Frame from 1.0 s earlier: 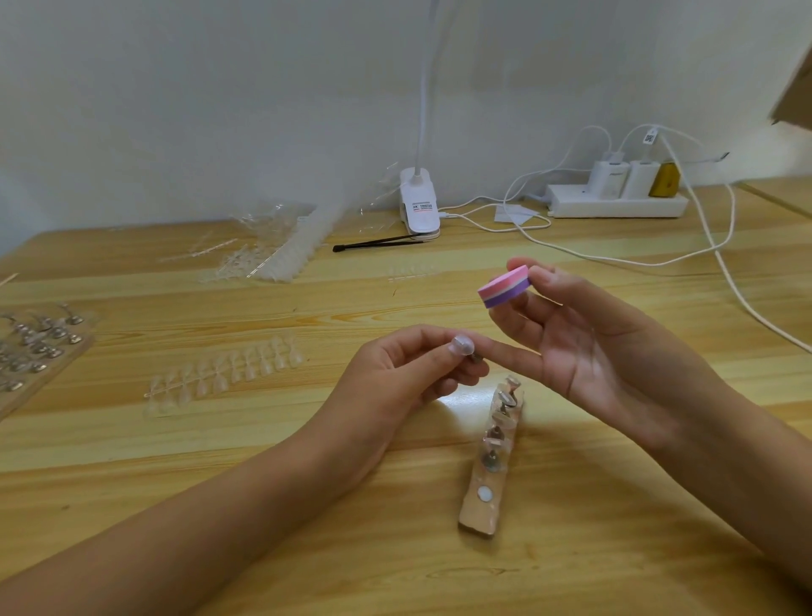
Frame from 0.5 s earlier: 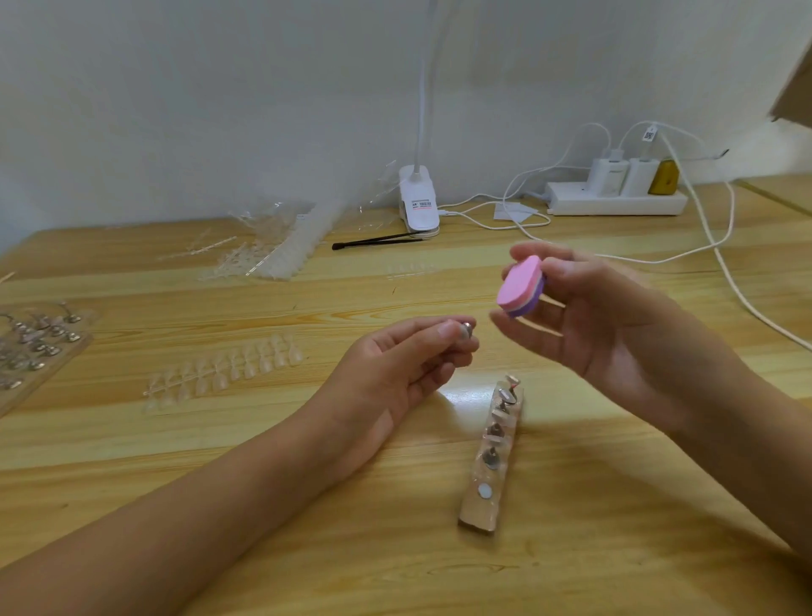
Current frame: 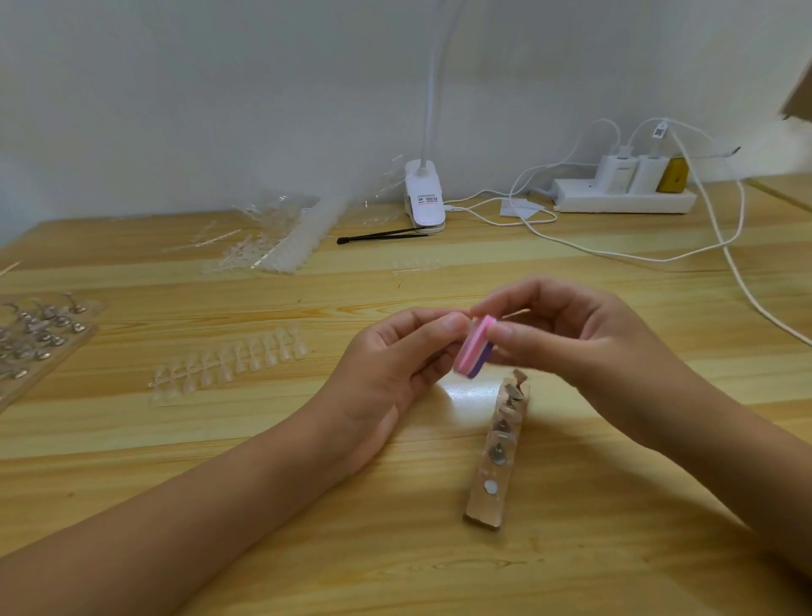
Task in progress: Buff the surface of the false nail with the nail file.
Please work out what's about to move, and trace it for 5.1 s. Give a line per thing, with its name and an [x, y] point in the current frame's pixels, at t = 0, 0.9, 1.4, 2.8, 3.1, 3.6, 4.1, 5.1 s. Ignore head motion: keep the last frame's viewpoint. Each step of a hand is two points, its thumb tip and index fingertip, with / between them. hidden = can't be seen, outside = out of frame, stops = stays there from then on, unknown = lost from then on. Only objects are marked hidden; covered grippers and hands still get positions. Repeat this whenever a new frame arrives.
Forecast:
pink and purple nail buffer: [476, 347] [491, 321] [493, 312] [476, 332] [486, 323] [484, 332] [483, 346] [490, 343]
right hand: [498, 336]/[476, 315] [512, 309]/[493, 290] [517, 309]/[493, 284] [494, 322]/[482, 306] [507, 314]/[497, 281] [501, 323]/[492, 309] [500, 335]/[490, 319] [507, 330]/[491, 308]

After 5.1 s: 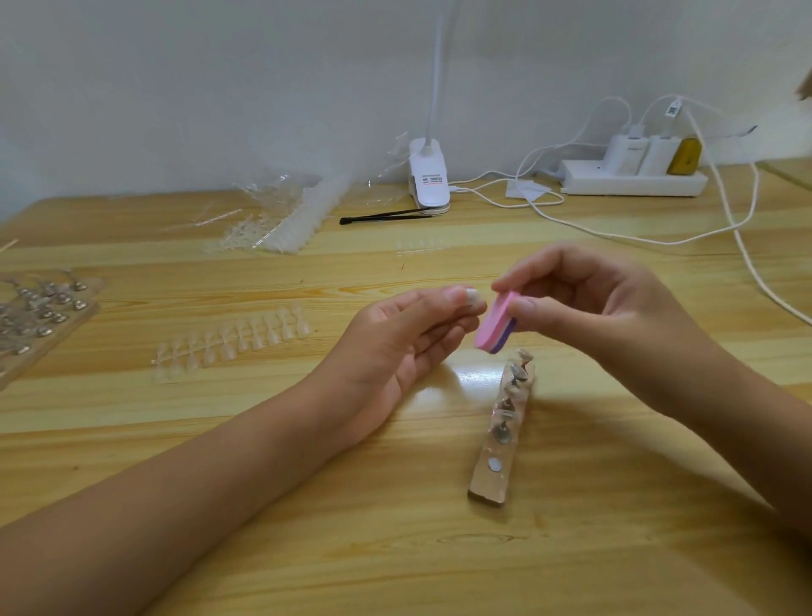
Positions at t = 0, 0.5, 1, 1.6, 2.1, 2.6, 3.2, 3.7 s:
pink and purple nail buffer: [497, 321] [493, 298] [529, 257] [543, 294] [529, 307] [529, 308] [528, 309] [541, 290]
clear false nail on a small metal holder: [471, 297] [473, 297] [479, 303] [489, 462] [520, 458] [520, 458] [512, 466] [497, 461]
left hand: [461, 297]/[478, 293] [467, 299]/[483, 303] [471, 303]/[485, 303] [501, 434]/[494, 442] [491, 423]/[485, 422] [499, 439]/[507, 425] [513, 453]/[513, 445] [463, 386]/[476, 381]
right hand: [516, 307]/[499, 286] [513, 298]/[508, 275] [555, 255]/[554, 237] [544, 298]/[555, 278] [537, 320]/[535, 305] [536, 319]/[534, 304] [539, 318]/[531, 301] [552, 285]/[537, 281]

